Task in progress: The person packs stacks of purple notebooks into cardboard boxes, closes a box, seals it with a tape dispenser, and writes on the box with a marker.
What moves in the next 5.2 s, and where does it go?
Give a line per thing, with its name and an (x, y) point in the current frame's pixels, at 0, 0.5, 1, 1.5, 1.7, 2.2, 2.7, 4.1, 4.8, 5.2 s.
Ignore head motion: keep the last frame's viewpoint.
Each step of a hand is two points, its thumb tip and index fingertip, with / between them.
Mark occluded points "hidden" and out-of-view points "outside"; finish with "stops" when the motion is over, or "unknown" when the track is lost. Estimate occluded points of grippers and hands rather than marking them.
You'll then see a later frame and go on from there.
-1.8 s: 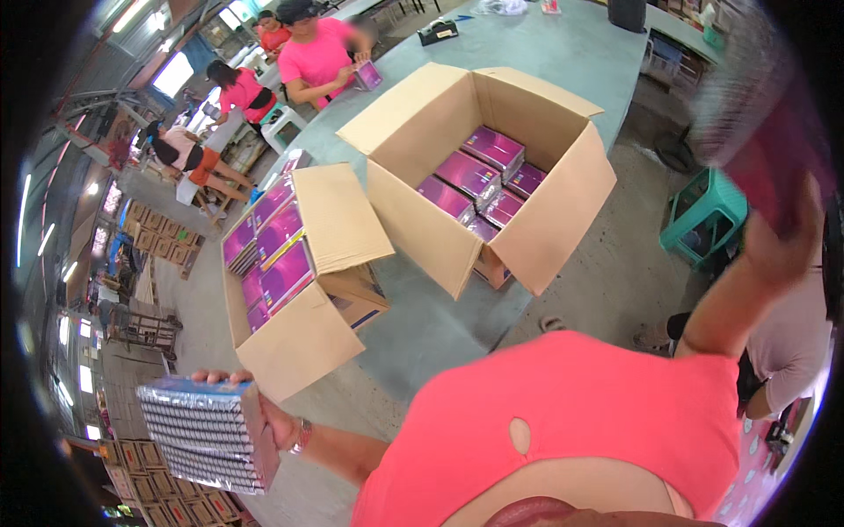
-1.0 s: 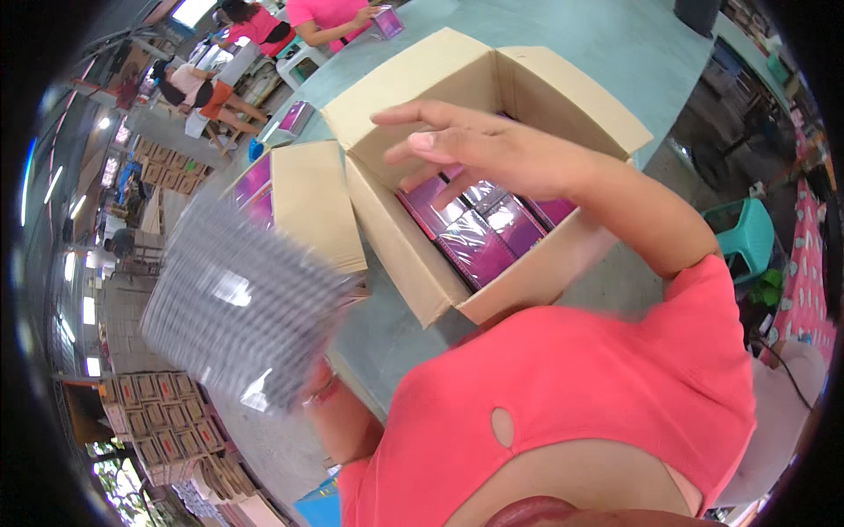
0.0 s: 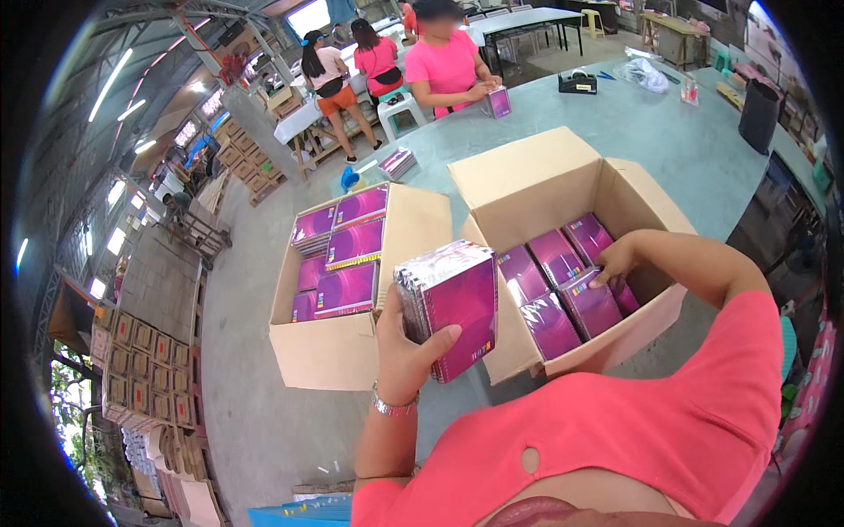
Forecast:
wrapped purple notebook stack: (451, 310) (458, 308) (626, 259) (624, 288) (626, 295) (566, 340) hidden hidden hidden hidden
wrapped purple notebook stack: (397, 163) (397, 163) (397, 163) (397, 163) (397, 163) (397, 163) (397, 163) (397, 163) (397, 163) (426, 163)
left hand: (458, 327)/(425, 271) (456, 323)/(430, 264) (528, 300)/(490, 236) (476, 337)/(450, 289) (453, 369)/(427, 331) (302, 464)/(285, 441) (263, 489)/(255, 468) (253, 253)/(262, 241) (369, 180)/(379, 162) (435, 187)/(435, 159)
right hand: (590, 287)/(597, 285) (566, 310)/(559, 279) (626, 255)/(628, 214) (621, 322)/(628, 307) (600, 318)/(619, 301) (544, 313)/(534, 279) (384, 277)/(387, 245) (319, 310)/(319, 260) (316, 260)/(334, 231) (319, 250)/(325, 246)

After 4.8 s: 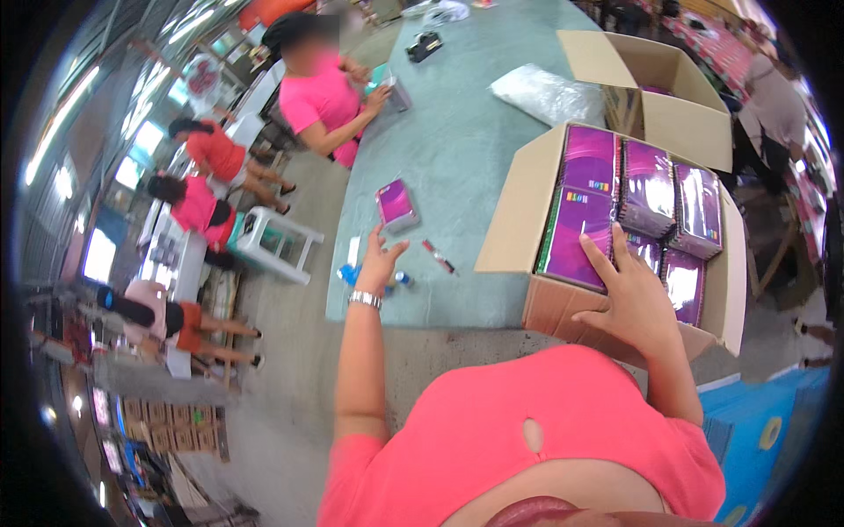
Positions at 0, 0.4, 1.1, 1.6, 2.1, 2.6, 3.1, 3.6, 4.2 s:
wrapped purple notebook stack: (396, 206) (395, 201) (596, 127) (652, 255) (630, 258) (641, 253) stops
left hand: (405, 243)/(379, 225) (433, 208)/(398, 189) (566, 135)/(581, 106) (631, 271)/(642, 222) (626, 288)/(640, 234) (625, 287)/(636, 234) (624, 133)/(601, 105) (621, 146)/(589, 125) (606, 126)/(583, 120)
right hand: (583, 314)/(589, 234) (609, 272)/(640, 230) (693, 225)/(713, 187) (667, 254)/(673, 261) (619, 126)/(638, 102) (668, 158)/(695, 145) (647, 117)/(676, 110) (637, 132)/(654, 145) (638, 130)/(649, 140)

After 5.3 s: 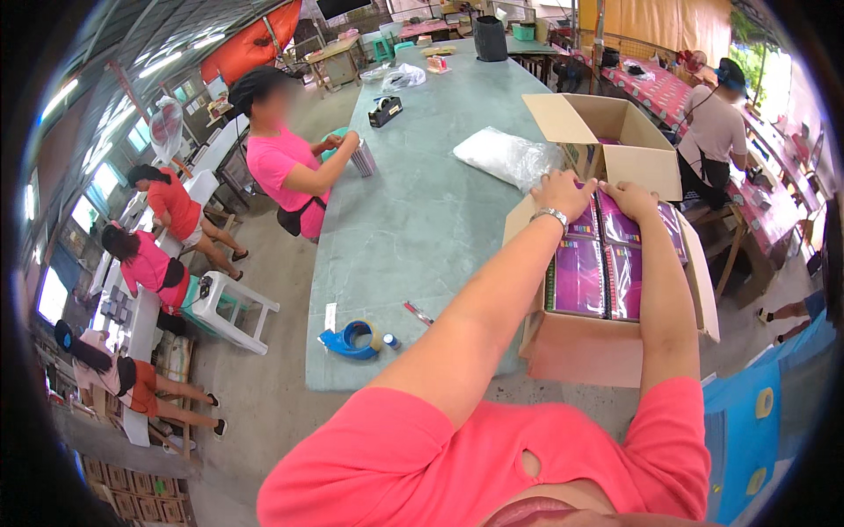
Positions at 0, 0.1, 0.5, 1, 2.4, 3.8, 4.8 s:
wrapped purple notebook stack: (363, 158) (363, 158) (363, 158) (363, 158) (422, 242) (678, 269) (670, 281)
left hand: (594, 184)/(575, 185) (601, 189)/(578, 186) (601, 194)/(595, 183) (583, 186)/(577, 179) (416, 224)/(422, 229) (505, 321)/(489, 283) (528, 304)/(527, 280)
right hand: (603, 185)/(618, 196) (606, 186)/(620, 197) (600, 185)/(615, 193) (599, 185)/(617, 194) (598, 183)/(613, 191) (677, 285)/(679, 269) (669, 300)/(690, 281)

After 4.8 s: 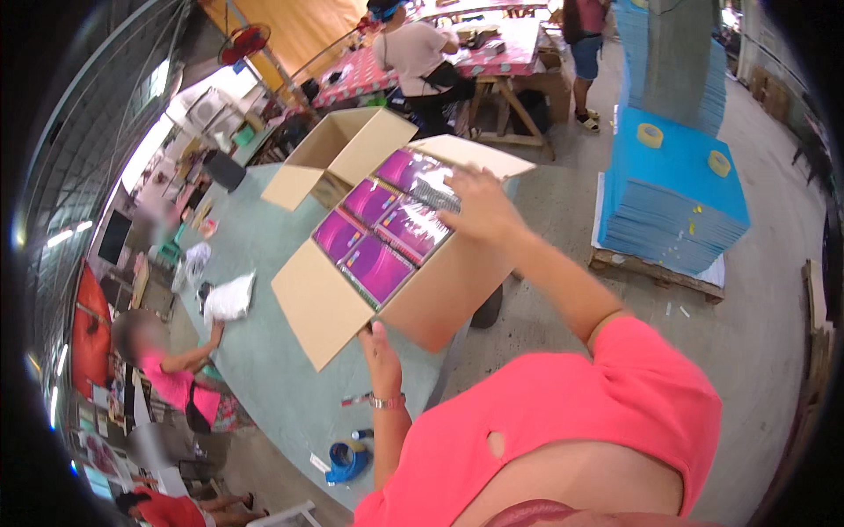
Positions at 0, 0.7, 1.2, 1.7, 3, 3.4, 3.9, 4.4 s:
cardboard box full of notebooks: (402, 250) (407, 246) (417, 249) (424, 235) (398, 265) (394, 265) stops
left hand: (377, 321)/(366, 308) (369, 299)/(377, 302) (382, 329)/(370, 287) (367, 288)/(365, 277) (289, 271)/(293, 270) (308, 246)/(305, 265) (308, 242)/(308, 267) (310, 247)/(307, 272)
right hand: (457, 200)/(454, 172) (444, 212)/(441, 205) (495, 193)/(464, 161) (485, 180)/(457, 170) (407, 240)/(399, 221) (403, 201)/(415, 154) (411, 169)/(442, 150) (411, 165)/(413, 145)

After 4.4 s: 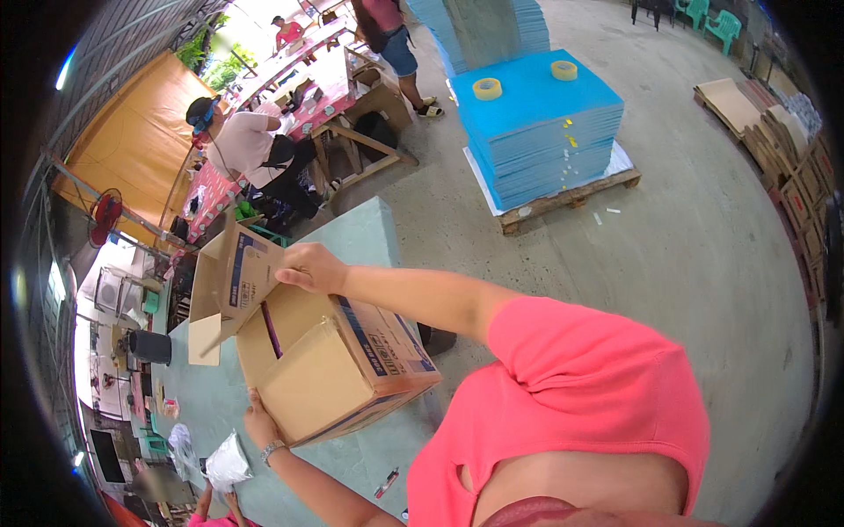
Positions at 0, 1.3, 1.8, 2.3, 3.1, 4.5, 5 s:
cardboard box full of notebooks: (330, 362) (330, 379) (339, 366) (327, 374) (324, 378) (333, 384) (333, 384)
blue tape dispenser: outside outside outside outside (431, 503) (271, 344) (275, 376)
left hand: (251, 388)/(265, 409) (326, 366)/(292, 366) (325, 341)/(289, 334) (325, 347)/(293, 337) (318, 361)/(284, 350) (239, 384)/(251, 391) (292, 402)/(308, 403)
right hand: (277, 273)/(270, 251) (258, 359)/(256, 323) (288, 313)/(286, 303) outside (423, 499)/(404, 512) (262, 371)/(240, 348) (256, 406)/(247, 397)

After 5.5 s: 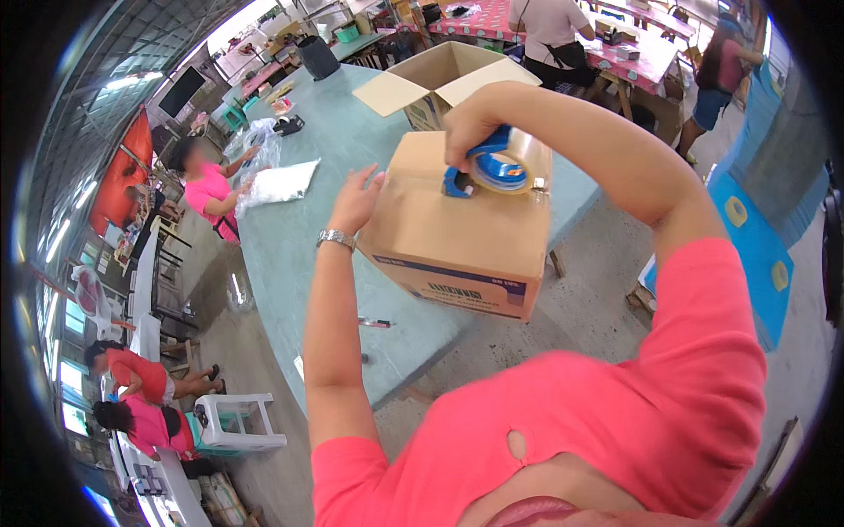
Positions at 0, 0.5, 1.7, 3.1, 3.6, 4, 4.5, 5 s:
blue tape dispenser: (493, 167) (588, 200) (561, 107) (317, 364) stops
red marker pen: (376, 323) (376, 323) (376, 323) (327, 187) (359, 187) stops
left hand: (382, 175)/(374, 167) (548, 223)/(523, 178) (539, 205)/(543, 182) (335, 368)/(317, 370) stops
right hand: (468, 168)/(470, 160) (601, 214)/(563, 182) (558, 153)/(548, 92) (332, 212)/(331, 204) (364, 216)/(370, 213) (362, 214)/(372, 211) (362, 209)/(367, 208) (364, 214)/(374, 212)

